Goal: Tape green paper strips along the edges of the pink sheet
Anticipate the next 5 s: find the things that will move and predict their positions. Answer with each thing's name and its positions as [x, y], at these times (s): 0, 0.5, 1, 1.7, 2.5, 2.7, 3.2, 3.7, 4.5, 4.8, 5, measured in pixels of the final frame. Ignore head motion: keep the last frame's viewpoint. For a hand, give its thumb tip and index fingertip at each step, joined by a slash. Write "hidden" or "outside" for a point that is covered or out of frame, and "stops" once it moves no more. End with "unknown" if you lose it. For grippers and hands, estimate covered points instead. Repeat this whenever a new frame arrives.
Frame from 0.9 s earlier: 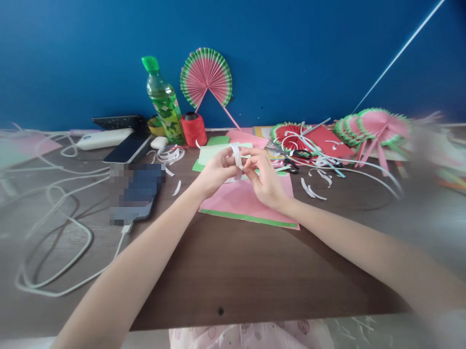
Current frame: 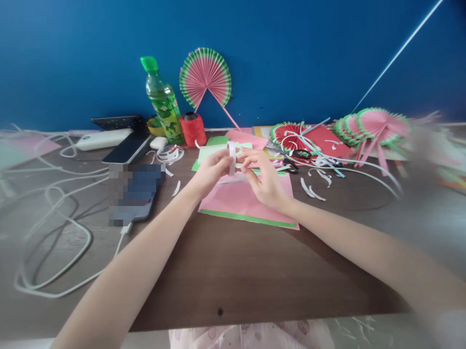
white tape roll: [232, 159] [239, 156] [238, 156] [226, 156] [215, 154] [212, 154] [227, 158] [229, 155] [235, 152] [226, 146] [209, 147]
left hand: [236, 158]/[242, 153] [242, 165]/[249, 157] [241, 163]/[249, 158] [230, 159]/[231, 149] [219, 153]/[222, 143] [213, 149]/[218, 144] [229, 162]/[235, 165] [227, 158]/[227, 169] [226, 152]/[229, 155] [224, 152]/[230, 150] [207, 152]/[212, 153]
right hand: [245, 168]/[244, 171] [246, 160]/[249, 158] [243, 166]/[246, 167] [239, 173]/[242, 174] [236, 183]/[237, 185] [234, 186]/[237, 187] [255, 143]/[261, 135] [264, 129]/[263, 129] [264, 149]/[261, 151] [260, 151]/[258, 152] [265, 149]/[262, 152]

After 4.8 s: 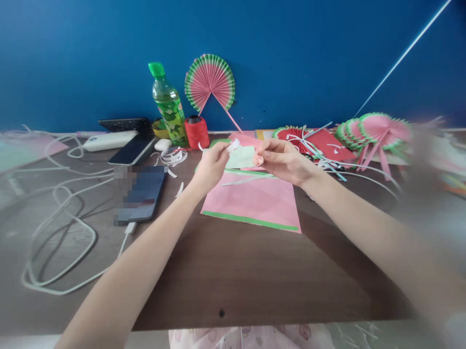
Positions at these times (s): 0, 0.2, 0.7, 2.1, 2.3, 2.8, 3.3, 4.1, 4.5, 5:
white tape roll: [230, 148] [213, 150] [217, 162] [204, 170] stops
pale green paper strip: [251, 179] [251, 179] [251, 179] [272, 184] [271, 182] [243, 175] [239, 177] [254, 170] stops
left hand: [227, 155]/[234, 152] [211, 154]/[216, 155] [224, 170]/[224, 170] [248, 188]/[249, 187] [246, 181]/[248, 186] [244, 166]/[242, 167] [238, 164]/[238, 164] [250, 168]/[253, 162] stops
right hand: [263, 154]/[261, 155] [268, 152]/[265, 155] [271, 127]/[268, 132] [274, 125]/[274, 127] [279, 121]/[278, 124] [282, 115]/[283, 121] [285, 111]/[287, 117] [268, 130]/[272, 130] stops

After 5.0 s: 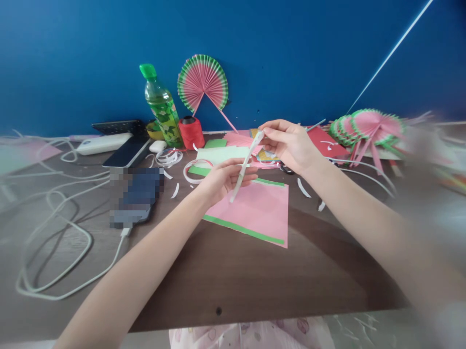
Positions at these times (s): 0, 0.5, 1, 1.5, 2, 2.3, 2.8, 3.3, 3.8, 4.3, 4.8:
left hand: [243, 168]/[249, 162] [242, 165]/[249, 164] [242, 167]/[253, 165] [242, 167]/[253, 167] [243, 164]/[254, 167] [243, 167]/[255, 167] [243, 167]/[255, 167] [246, 168]/[255, 168] [250, 180]/[257, 165] [250, 171]/[255, 171] [248, 170]/[253, 167]

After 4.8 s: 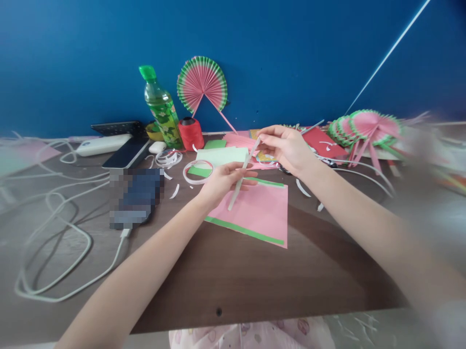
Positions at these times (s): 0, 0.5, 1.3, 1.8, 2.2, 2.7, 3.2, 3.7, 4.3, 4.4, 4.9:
white tape roll: [198, 172] [198, 172] [198, 172] [198, 172] [198, 172] [198, 172] [198, 172] [206, 168] [231, 157] stops
pale green paper strip: [242, 175] [243, 178] [248, 185] [250, 188] [250, 190] [250, 194] [246, 189] [242, 199] stops
left hand: [247, 170]/[253, 168] [249, 172]/[253, 164] [254, 176]/[252, 154] [255, 179]/[251, 153] [255, 181]/[251, 152] [257, 184]/[249, 153] [255, 186]/[264, 169] [209, 177]/[208, 174] [225, 173]/[221, 167] [228, 179]/[224, 170] [238, 176]/[240, 175]
right hand: [256, 137]/[259, 136] [255, 142]/[258, 138] [251, 148]/[255, 142] [249, 149]/[252, 144] [251, 148]/[251, 146] [250, 149]/[249, 147] [253, 151]/[257, 140] [247, 170]/[247, 162] [244, 160]/[238, 147] [242, 162]/[234, 149] [243, 161]/[234, 144]

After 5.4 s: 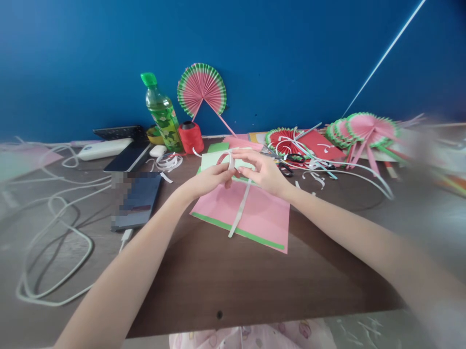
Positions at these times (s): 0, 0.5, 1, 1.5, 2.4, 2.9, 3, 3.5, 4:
white tape roll: [226, 164] [226, 165] [229, 168] [225, 171] [206, 169] [199, 171] stops
pale green paper strip: [242, 205] [242, 205] [242, 205] [241, 205] [242, 205] [245, 200] [245, 201] [229, 209] [229, 209]
left hand: [236, 172]/[235, 182] [237, 174]/[239, 181] [237, 170]/[239, 184] [233, 166]/[231, 182] [213, 175]/[214, 171] [242, 189]/[239, 182] [242, 185]/[239, 180] [246, 177]/[243, 178] [243, 179]/[249, 174]
right hand: [240, 170]/[229, 159] [241, 168]/[244, 160] [238, 166]/[240, 166] [237, 165]/[244, 169] [249, 173]/[253, 153] [251, 169]/[252, 155] [249, 166]/[252, 150] [244, 158]/[249, 150] [244, 163]/[249, 165]

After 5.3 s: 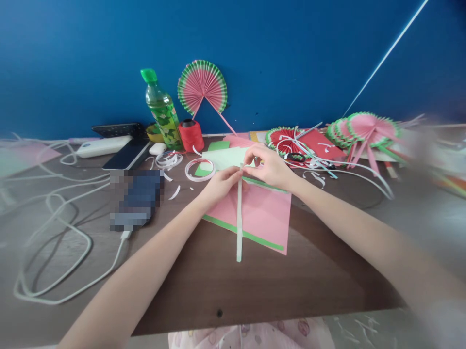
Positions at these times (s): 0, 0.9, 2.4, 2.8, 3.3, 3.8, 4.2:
pale green paper strip: [240, 213] [227, 215] [220, 214] [219, 215] [217, 214] [216, 213] [222, 211]
left hand: [245, 172]/[246, 179] [243, 171]/[246, 181] [239, 179]/[244, 184] [238, 182]/[246, 183] [237, 181]/[247, 182] [233, 181]/[243, 179] [236, 174]/[242, 177]
right hand: [244, 168]/[247, 167] [239, 169]/[241, 169] [244, 172]/[239, 176] [245, 174]/[242, 179] [246, 174]/[243, 178] [258, 156]/[256, 158] [261, 157]/[260, 155]

